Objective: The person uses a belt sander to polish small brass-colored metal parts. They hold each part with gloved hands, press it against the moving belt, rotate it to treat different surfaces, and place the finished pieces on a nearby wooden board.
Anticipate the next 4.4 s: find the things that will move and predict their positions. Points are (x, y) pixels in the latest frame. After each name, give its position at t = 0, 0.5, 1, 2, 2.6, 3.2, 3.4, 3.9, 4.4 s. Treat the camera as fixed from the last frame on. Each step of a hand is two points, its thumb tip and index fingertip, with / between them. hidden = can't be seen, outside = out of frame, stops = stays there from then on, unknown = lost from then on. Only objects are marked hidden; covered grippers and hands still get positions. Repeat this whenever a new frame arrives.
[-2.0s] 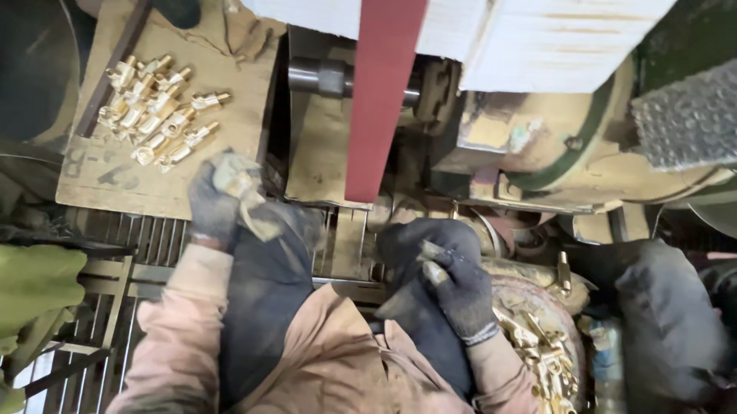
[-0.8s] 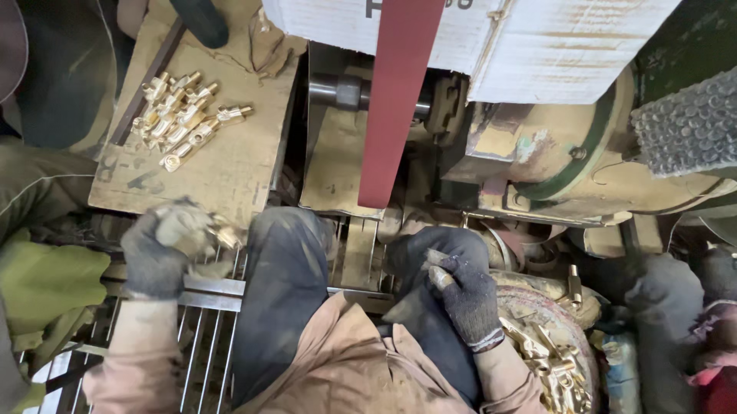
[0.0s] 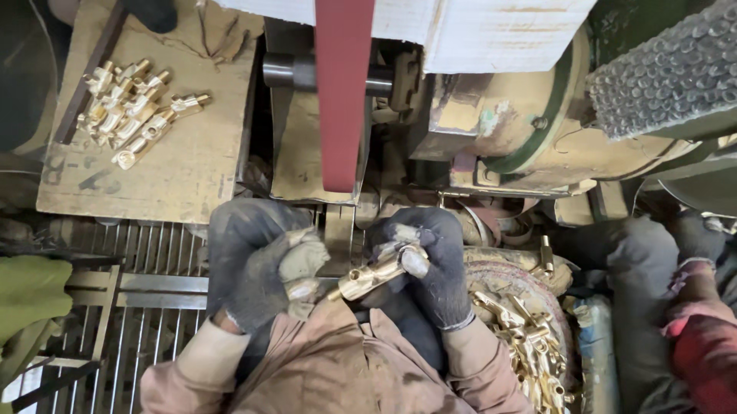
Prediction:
brass valve body: (371, 277) (367, 236) (363, 204) (351, 202) (347, 205) (351, 247) (355, 270) (341, 265) (324, 201)
dirty beige rag: (303, 270) (318, 239) (332, 229) (335, 249) (326, 237) (300, 268) (302, 277) (304, 277) (292, 220)
left hand: (334, 288)/(334, 251) (337, 252)/(336, 223) (351, 220)/(346, 191) (357, 223)/(360, 217) (344, 208)/(354, 207) (317, 259)/(328, 237) (317, 258)/(330, 244) (299, 252)/(320, 234) (293, 178)/(308, 170)
right hand: (409, 254)/(395, 231) (389, 246)/(395, 206) (381, 209)/(385, 177) (363, 163)/(360, 155) (356, 165)/(351, 171) (378, 259)/(378, 228) (381, 295)/(378, 250) (381, 285)/(377, 243) (361, 218)/(359, 204)

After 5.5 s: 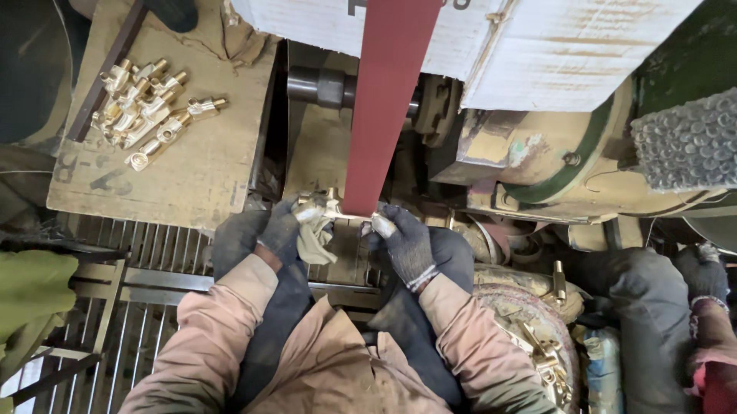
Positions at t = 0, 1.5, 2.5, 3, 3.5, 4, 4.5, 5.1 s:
brass valve body: (342, 212) (371, 298) (381, 329) (369, 259) (369, 219) (364, 214) stops
dirty beige rag: (314, 236) (338, 311) (327, 302) (314, 261) (321, 229) (327, 237) stops
left hand: (323, 201)/(330, 194) (360, 324)/(361, 284) (333, 304)/(348, 272) (318, 270)/(332, 232) (338, 214)/(339, 191) (334, 216)/(338, 203) (327, 202)/(339, 198) (340, 213)/(345, 205)
right hand: (377, 218)/(369, 212) (415, 290)/(396, 273) (391, 317)/(370, 321) (387, 280)/(390, 242) (387, 227)/(390, 206) (394, 203)/(387, 205) (397, 206)/(391, 203) (393, 205)/(389, 208)

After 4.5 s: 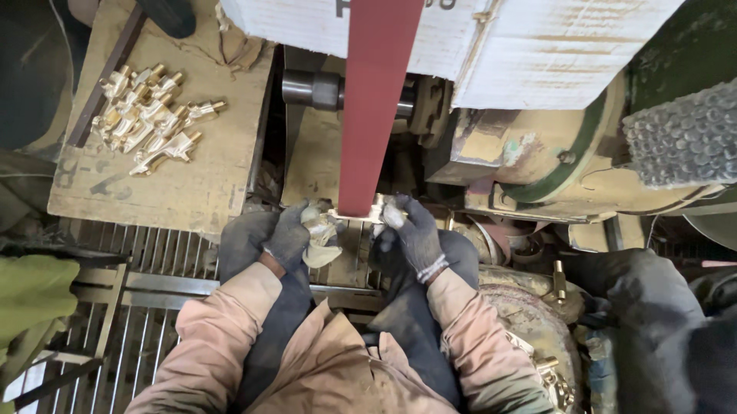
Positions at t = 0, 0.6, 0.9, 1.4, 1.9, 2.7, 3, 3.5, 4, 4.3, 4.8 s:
brass valve body: (359, 216) (358, 216) (358, 218) (355, 223) (365, 284) (364, 219) (359, 216) (356, 218) (359, 220) (364, 225) (381, 225)
dirty beige rag: (320, 238) (320, 238) (320, 237) (316, 238) (307, 296) (314, 236) (319, 241) (317, 240) (323, 243) (325, 248) (335, 248)
left hand: (321, 204)/(334, 200) (335, 215)/(339, 208) (324, 201)/(335, 200) (327, 204)/(329, 202) (319, 303)/(325, 273) (328, 233)/(332, 204) (332, 212)/(335, 200) (321, 214)/(330, 207) (338, 217)/(342, 210) (340, 230)/(347, 223) (348, 226)/(357, 214)
right hand: (390, 208)/(385, 204) (387, 207)/(383, 210) (386, 213)/(380, 213) (380, 200)/(372, 211) (400, 279)/(389, 255) (383, 218)/(381, 201) (382, 211)/(383, 205) (380, 203)/(377, 215) (388, 200)/(381, 210) (401, 216)/(394, 225) (404, 231)/(402, 212)

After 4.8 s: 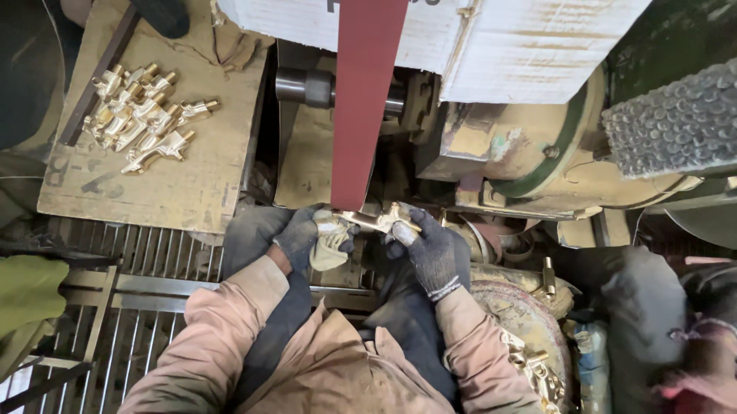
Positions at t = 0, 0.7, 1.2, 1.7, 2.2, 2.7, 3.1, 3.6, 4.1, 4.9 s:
brass valve body: (374, 221) (364, 261) (392, 283) (539, 334) (536, 342) hidden hidden hidden hidden hidden
brass valve body: (161, 149) (161, 149) (161, 149) (161, 149) (161, 149) (161, 149) (161, 149) (166, 159) (200, 237) (362, 305)
dirty beige rag: (329, 244) (316, 258) (329, 261) (325, 254) (324, 256) (284, 219) (255, 238) (218, 263) (180, 288) (335, 291)
left hand: (342, 222)/(351, 210) (332, 226)/(350, 227) (342, 242)/(358, 236) (336, 250)/(344, 234) (334, 251)/(341, 233) (285, 220)/(285, 188) (162, 152)/(134, 134) (160, 175)/(145, 158) (190, 276)/(180, 244) (345, 315)/(354, 276)
right hand: (397, 225)/(395, 207) (383, 289)/(380, 261) (409, 323)/(417, 283) (549, 361)/(556, 341) (558, 367)/(564, 347) (444, 289)/(444, 264) (419, 267)/(417, 247) (416, 265)/(415, 246) (398, 280)/(394, 257) (363, 334)/(363, 308)

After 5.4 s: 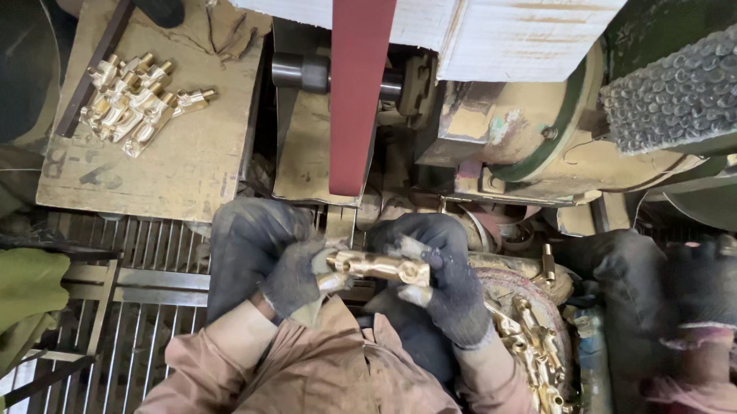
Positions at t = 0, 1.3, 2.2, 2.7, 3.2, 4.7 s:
brass valve body: (378, 268) (357, 198) (351, 206) (352, 232) (343, 258) (329, 196)
dirty beige rag: (319, 287) (328, 238) (324, 239) (303, 252) (299, 269) (299, 220)
left hand: (344, 279)/(345, 243) (351, 221)/(347, 210) (344, 213)/(352, 205) (318, 231)/(331, 223) (300, 268)/(320, 233) (313, 194)/(315, 170)
right hand: (400, 289)/(404, 243) (367, 187)/(368, 156) (360, 155)/(354, 165) (389, 230)/(382, 209) (383, 278)/(379, 239) (366, 205)/(359, 194)

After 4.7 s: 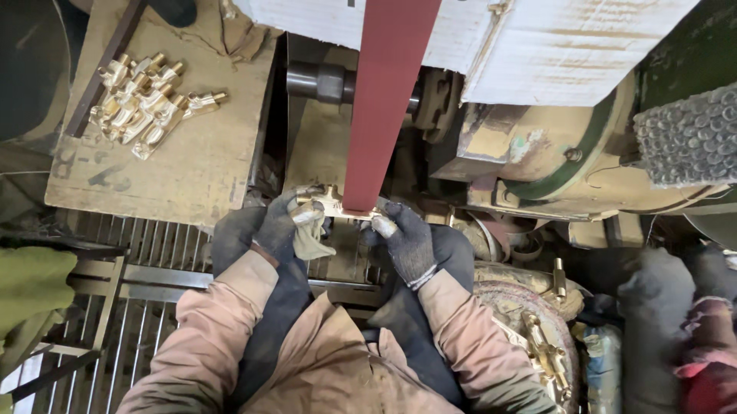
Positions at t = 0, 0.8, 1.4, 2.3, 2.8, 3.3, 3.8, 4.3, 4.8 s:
brass valve body: (340, 207) (344, 207) (343, 222) (407, 296) (388, 307) (368, 262) (367, 215) stops
dirty beige rag: (310, 233) (312, 228) (303, 245) (240, 280) (313, 277) (313, 260) (320, 225) (325, 233) (328, 236)
left hand: (324, 207)/(327, 182) (322, 185)/(327, 184) (306, 217)/(316, 201) (270, 292)/(226, 235) (318, 285)/(318, 245) (316, 265)/(329, 226) (333, 211)/(335, 187) (333, 213)/(337, 198) (339, 210)/(343, 199)
right hand: (378, 218)/(371, 207) (371, 221)/(367, 210) (378, 238)/(375, 223) (417, 261)/(396, 257) (394, 294)/(380, 285) (386, 287)/(393, 242) (383, 227)/(389, 208) (390, 200)/(385, 205) (390, 195)/(387, 201)

